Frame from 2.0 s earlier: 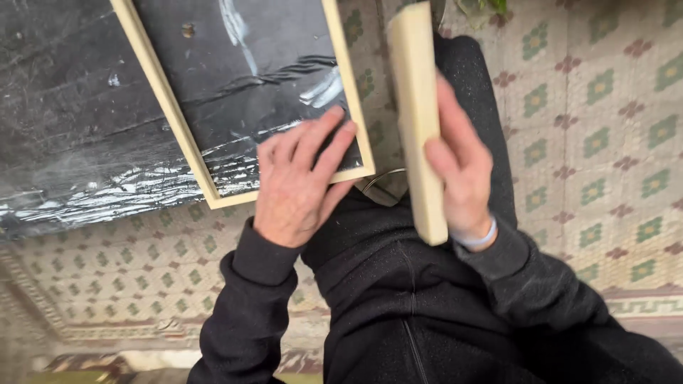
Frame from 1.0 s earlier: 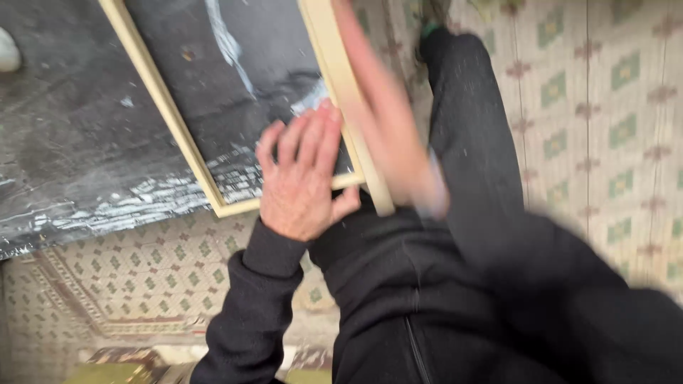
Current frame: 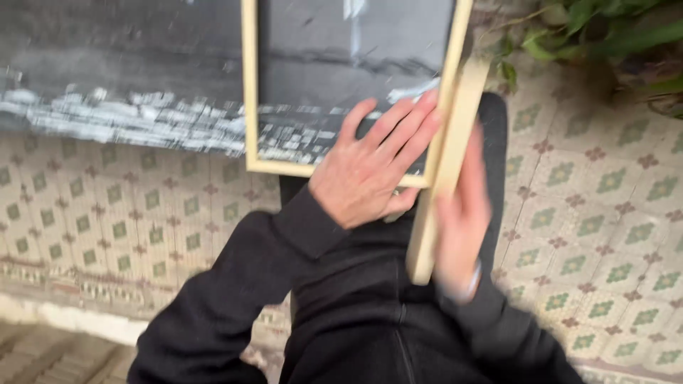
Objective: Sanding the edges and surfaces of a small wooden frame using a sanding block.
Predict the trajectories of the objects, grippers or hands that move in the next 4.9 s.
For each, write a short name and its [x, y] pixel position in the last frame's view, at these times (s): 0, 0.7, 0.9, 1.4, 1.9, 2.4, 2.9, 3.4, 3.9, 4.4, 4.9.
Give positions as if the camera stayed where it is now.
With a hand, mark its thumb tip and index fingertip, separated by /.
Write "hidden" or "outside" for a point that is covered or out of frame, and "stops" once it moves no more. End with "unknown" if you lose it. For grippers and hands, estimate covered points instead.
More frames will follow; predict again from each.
rectangular wooden frame: [352, 48] [360, 13] [365, 31] [353, 36] [356, 41] [356, 34] [360, 28] [356, 45] [356, 57] [377, 45] [381, 44]
long wooden sanding block: [448, 171] [490, 10] [480, 88] outside outside outside [508, 4] [503, 96] [483, 111] outside outside
left hand: [414, 186]/[435, 110] [418, 199]/[440, 115] [420, 198]/[444, 119] [420, 203]/[429, 134] [420, 200]/[422, 135] [417, 202]/[423, 134] [423, 203]/[425, 135] [420, 202]/[422, 136] [427, 201]/[436, 132] [432, 197]/[451, 125] [432, 203]/[453, 126]
right hand: [444, 168]/[468, 111] outside [477, 81]/[503, 21] [473, 26]/outside outside outside [501, 8]/outside [490, 87]/[515, 16] [471, 87]/[498, 25] outside outside

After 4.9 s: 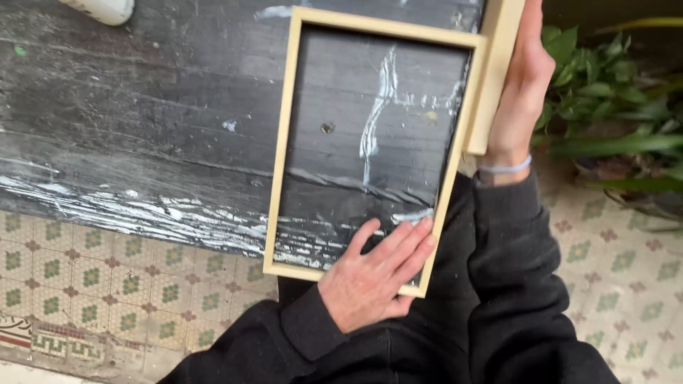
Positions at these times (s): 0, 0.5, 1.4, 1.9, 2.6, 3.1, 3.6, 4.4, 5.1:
rectangular wooden frame: [370, 153] [373, 154] [375, 148] [371, 152] [355, 147] [357, 142] [369, 152] [383, 146] [381, 154]
long wooden sanding block: [496, 53] [480, 153] [504, 60] [495, 52] [449, 228] [460, 204] [457, 253] [496, 109] [464, 271]
left hand: [410, 298]/[430, 236] [413, 297]/[432, 236] [410, 300]/[435, 239] [411, 298]/[431, 236] [412, 291]/[426, 227] [416, 291]/[425, 232] [419, 294]/[431, 230] [422, 285]/[443, 222] [433, 295]/[441, 224]
right hand: [524, 67]/[507, 23] [528, 133]/[523, 71] [510, 60]/[533, 5] [504, 47]/[511, 5] [438, 221]/[468, 166] [454, 201]/[481, 153] [449, 239]/[479, 190] [497, 104]/[510, 78] [461, 271]/[489, 223]

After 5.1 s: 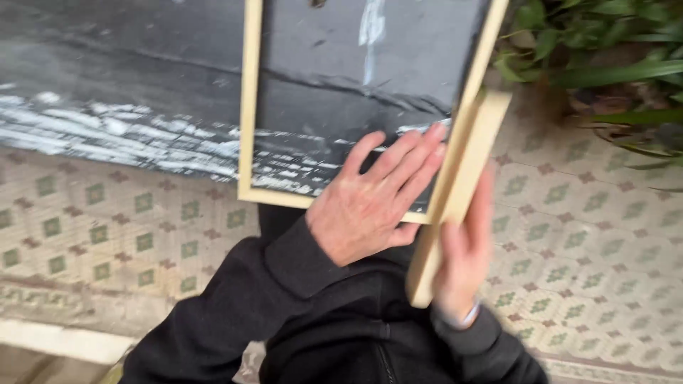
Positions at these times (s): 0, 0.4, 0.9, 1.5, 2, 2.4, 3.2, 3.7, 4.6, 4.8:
rectangular wooden frame: [365, 66] [360, 78] [360, 63] [363, 48] [366, 61] [368, 64] [402, 63] [382, 54] [399, 54] [409, 52]
long wooden sanding block: [459, 201] [450, 211] [459, 157] [491, 61] [519, 112] [493, 187] [502, 197] [511, 178] [499, 176] [496, 175]
left hand: [418, 233]/[435, 149] [423, 229]/[438, 147] [419, 227]/[432, 154] [408, 230]/[434, 158] [402, 228]/[429, 152] [421, 224]/[442, 204] outside [397, 232]/[427, 129] [424, 154]/[418, 99] [432, 112]/[431, 43]
right hand: [457, 200]/[490, 145] [448, 199]/[488, 145] [446, 179]/[481, 127] [474, 115]/[511, 54] [520, 122]/[545, 88] [499, 187]/[515, 163] [502, 198]/[519, 174] [510, 185]/[523, 160] [497, 183]/[511, 157] [494, 181]/[507, 156]

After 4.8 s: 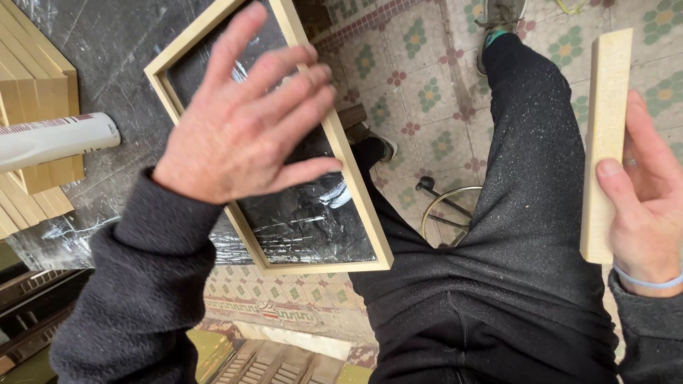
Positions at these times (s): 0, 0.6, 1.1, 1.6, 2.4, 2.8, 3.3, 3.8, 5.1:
rectangular wooden frame: [269, 139] [265, 136] [251, 119] [248, 125] [258, 152] [250, 164] [260, 158] [248, 168] [269, 134]
long wooden sanding block: [606, 147] [464, 200] [400, 256] [390, 235] outside [506, 137] [548, 166] [550, 164] [407, 215]
left hand: [345, 169]/[319, 85] [342, 183]/[263, 61] [380, 260]/[348, 182] [378, 270]/[344, 197] [382, 297]/[349, 219] [168, 70]/outside outside [179, 38]/outside [373, 283]/[372, 220]
right hand: [598, 163]/[632, 102] [475, 215]/[485, 152] [402, 267]/[400, 214] [396, 257]/[390, 209] outside [513, 142]/[526, 71] [560, 176]/[574, 106] [561, 177]/[574, 106] [401, 227]/[406, 146]

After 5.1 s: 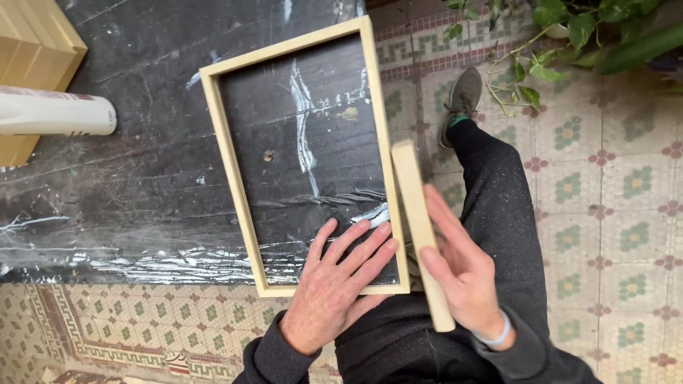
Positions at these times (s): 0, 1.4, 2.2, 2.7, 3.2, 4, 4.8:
rectangular wooden frame: [304, 165] [334, 185] [291, 174] [265, 222] [273, 220] [295, 202] [284, 213]
long wooden sanding block: [423, 235] [570, 210] [434, 275] [416, 276] [419, 280] [424, 273] [416, 165]
left hand: [381, 299]/[395, 238] [259, 97]/[254, 90] [194, 213]/[190, 208] [302, 270]/[272, 249] [363, 288]/[363, 277] [402, 267]/[389, 226] [408, 273]/[394, 224]
right hand: [417, 245]/[425, 185] [578, 225]/[598, 169] [436, 298]/[449, 243] [417, 298]/[432, 245] [418, 303]/[434, 247] [430, 301]/[442, 246] [411, 156]/[425, 118]

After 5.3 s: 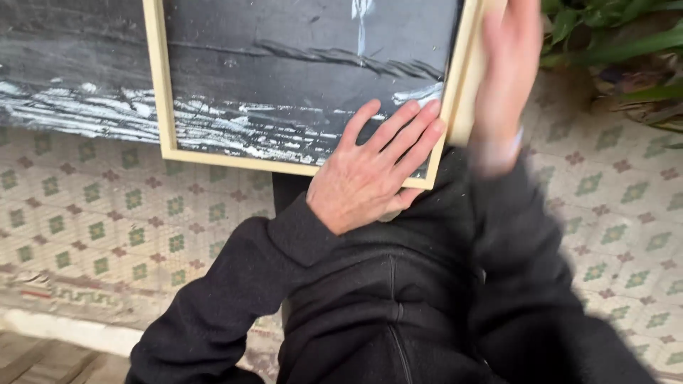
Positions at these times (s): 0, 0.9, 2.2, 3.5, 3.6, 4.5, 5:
rectangular wooden frame: [304, 75] [311, 76] [293, 81] [318, 61] [324, 56] [343, 35] [329, 46]
long wooden sanding block: [472, 53] [487, 88] [473, 43] [456, 193] [459, 145] [452, 86] [458, 54]
left hand: [417, 193]/[438, 121] [427, 196]/[441, 121] [425, 186]/[435, 114] [415, 185]/[439, 110] [413, 183]/[437, 114] [404, 176]/[431, 103] [411, 180]/[430, 106]
right hand: [478, 46]/outside [480, 78]/[516, 12] [521, 91]/[501, 69] [446, 187]/[486, 129] [450, 159]/[475, 104] [450, 106]/[461, 60] [458, 68]/[489, 8]

